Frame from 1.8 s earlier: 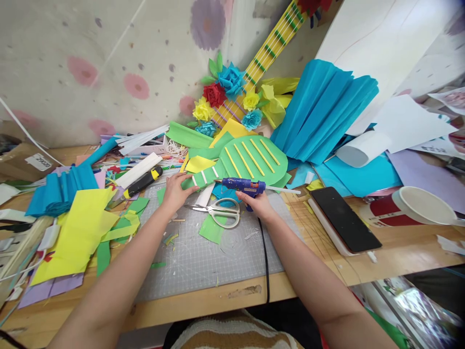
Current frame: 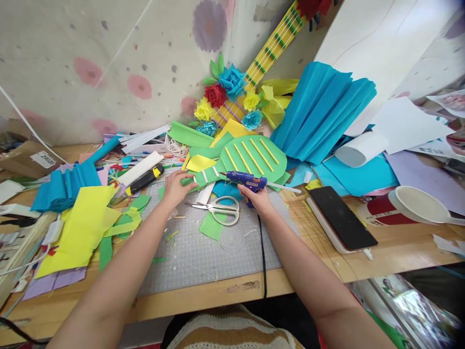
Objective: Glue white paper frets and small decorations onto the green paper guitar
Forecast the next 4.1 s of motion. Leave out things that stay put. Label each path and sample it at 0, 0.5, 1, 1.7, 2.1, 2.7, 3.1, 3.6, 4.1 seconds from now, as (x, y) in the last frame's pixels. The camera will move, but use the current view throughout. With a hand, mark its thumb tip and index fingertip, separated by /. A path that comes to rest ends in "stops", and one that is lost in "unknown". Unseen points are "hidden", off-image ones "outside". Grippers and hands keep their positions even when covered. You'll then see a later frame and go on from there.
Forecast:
blue hot glue gun: (247, 180) (247, 181) (246, 181) (244, 182) (243, 183) (239, 185) (231, 188) (227, 188) (226, 189)
left hand: (196, 183)/(194, 176) (194, 185)/(188, 174) (202, 196)/(194, 183) (205, 192)/(199, 183) (204, 193)/(198, 182) stops

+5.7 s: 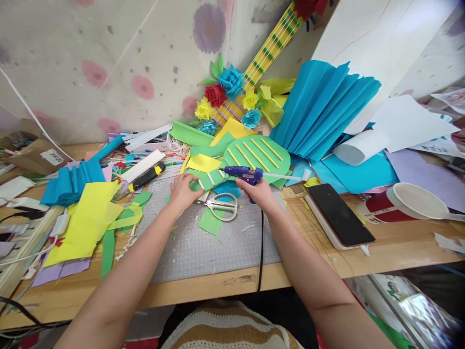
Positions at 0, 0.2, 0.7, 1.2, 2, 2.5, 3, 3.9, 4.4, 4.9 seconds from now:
long green paper strip: (108, 251) (108, 251) (108, 251) (108, 251) (108, 251) (108, 251) (108, 251) (108, 251) (108, 251) (106, 266)
left hand: (202, 190)/(199, 181) (202, 189)/(198, 182) (202, 190)/(199, 183) (203, 194)/(198, 180) (204, 192)/(200, 182) (204, 193)/(202, 183) (204, 193)/(200, 182) (199, 193)/(192, 179) (201, 191)/(192, 177) (139, 178)/(137, 182)

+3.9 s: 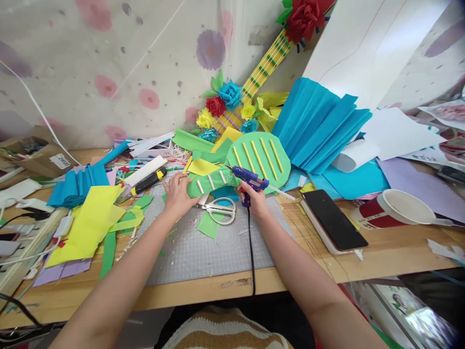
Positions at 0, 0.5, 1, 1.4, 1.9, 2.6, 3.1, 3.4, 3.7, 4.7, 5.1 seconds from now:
blue hot glue gun: (250, 178) (248, 179) (241, 183) (240, 184) (237, 187) (237, 185) (236, 186) stops
yellow-green paper strip scrap: (129, 219) (129, 219) (129, 219) (129, 219) (135, 217) (168, 208) (171, 200) (168, 205) (172, 196) (163, 197) (178, 202)
long green paper strip: (109, 252) (109, 252) (106, 267) (104, 279) (101, 296) (104, 268) (105, 253) (106, 253) (106, 253) (106, 245) (108, 249)
short green paper scrap: (143, 202) (143, 202) (143, 202) (143, 202) (143, 202) (136, 210) (132, 215) stops
left hand: (199, 197)/(193, 183) (201, 196)/(192, 182) (143, 181)/(140, 185) (140, 203)/(137, 212) (136, 232)/(137, 223) (148, 204)/(146, 193) (176, 208)/(171, 209) (157, 199)/(150, 204) (178, 199)/(172, 200) (165, 195)/(150, 185) (170, 191)/(164, 188)
right hand: (242, 182)/(241, 190) (239, 181)/(240, 190) (232, 188)/(236, 192) (230, 189)/(234, 193) (228, 192)/(233, 193) (229, 191)/(233, 191) (227, 192)/(233, 195) (227, 192)/(233, 196) (227, 192)/(233, 195) (228, 191)/(231, 191) (226, 193)/(229, 191)

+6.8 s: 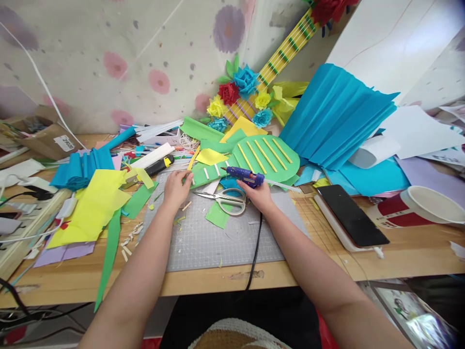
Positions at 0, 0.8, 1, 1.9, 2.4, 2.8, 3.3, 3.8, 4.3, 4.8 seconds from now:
blue hot glue gun: (246, 176) (246, 177) (246, 176) (246, 176) (253, 172) (247, 176) (240, 183) stops
small white paper fret: (185, 179) (192, 179) (192, 179) (195, 178) (195, 177) (195, 175) (205, 185) stops
left hand: (192, 175)/(191, 173) (194, 186)/(192, 173) (195, 184)/(192, 172) (198, 184)/(196, 171) (197, 183)/(195, 171) (200, 182)/(195, 168) (208, 194)/(203, 178) (210, 195)/(204, 180) (211, 195)/(207, 178) (211, 195)/(208, 177)
right hand: (237, 182)/(239, 180) (237, 182)/(239, 180) (237, 182)/(239, 181) (237, 182)/(240, 181) (243, 176)/(246, 179) (238, 182)/(241, 188) (233, 193)/(232, 185) (232, 194)/(230, 185) (233, 188)/(236, 188) (232, 192)/(232, 185)

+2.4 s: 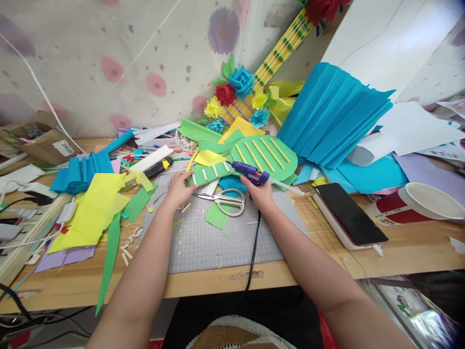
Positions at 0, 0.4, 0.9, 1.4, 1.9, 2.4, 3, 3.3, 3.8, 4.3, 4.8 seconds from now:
blue hot glue gun: (251, 173) (245, 177) (238, 184) (237, 185) (240, 181) (238, 184) (235, 188) (236, 185) (244, 173) (243, 173) (244, 180)
small white paper fret: (194, 178) (194, 177) (204, 186) (205, 189) (205, 187) (205, 188) (206, 188) (206, 188) (225, 189) (226, 191) (211, 188)
left hand: (196, 185)/(194, 173) (198, 184)/(193, 170) (207, 196)/(202, 180) (209, 196)/(203, 182) (210, 196)/(206, 180) (210, 197)/(207, 179) (209, 198)/(208, 179) (208, 197)/(208, 179) (224, 199)/(230, 181) (227, 202)/(226, 183) (214, 196)/(210, 181)
right hand: (241, 177)/(244, 180) (236, 183)/(240, 189) (231, 194)/(230, 186) (230, 195)/(229, 186) (231, 189)/(235, 189) (231, 193)/(231, 186) (229, 200)/(229, 191) (228, 194)/(232, 189) (225, 189)/(235, 183) (226, 190)/(235, 183) (240, 186)/(246, 194)

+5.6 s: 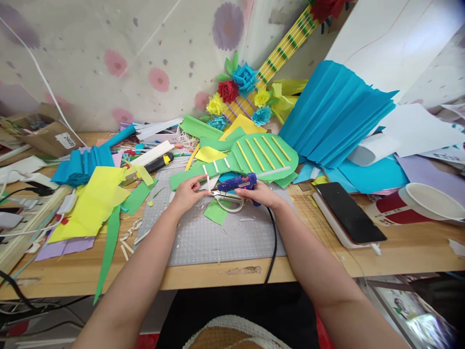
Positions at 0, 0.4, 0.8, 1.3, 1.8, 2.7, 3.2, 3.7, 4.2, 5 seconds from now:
blue hot glue gun: (239, 182) (239, 181) (240, 179) (241, 178) (243, 177) (253, 167) stops
small white paper fret: (209, 184) (211, 187) (212, 187) (212, 188) (213, 189) (193, 173) stops
left hand: (212, 192)/(208, 177) (213, 193)/(210, 178) (214, 195)/(211, 179) (214, 197)/(211, 181) (215, 197)/(212, 180) (194, 180)/(191, 168) (195, 181)/(191, 171) stops
right hand: (234, 191)/(237, 192) (236, 190)/(239, 190) (236, 188)/(240, 191) (236, 185)/(240, 190) (239, 184)/(246, 189) (247, 171)/(249, 182) stops

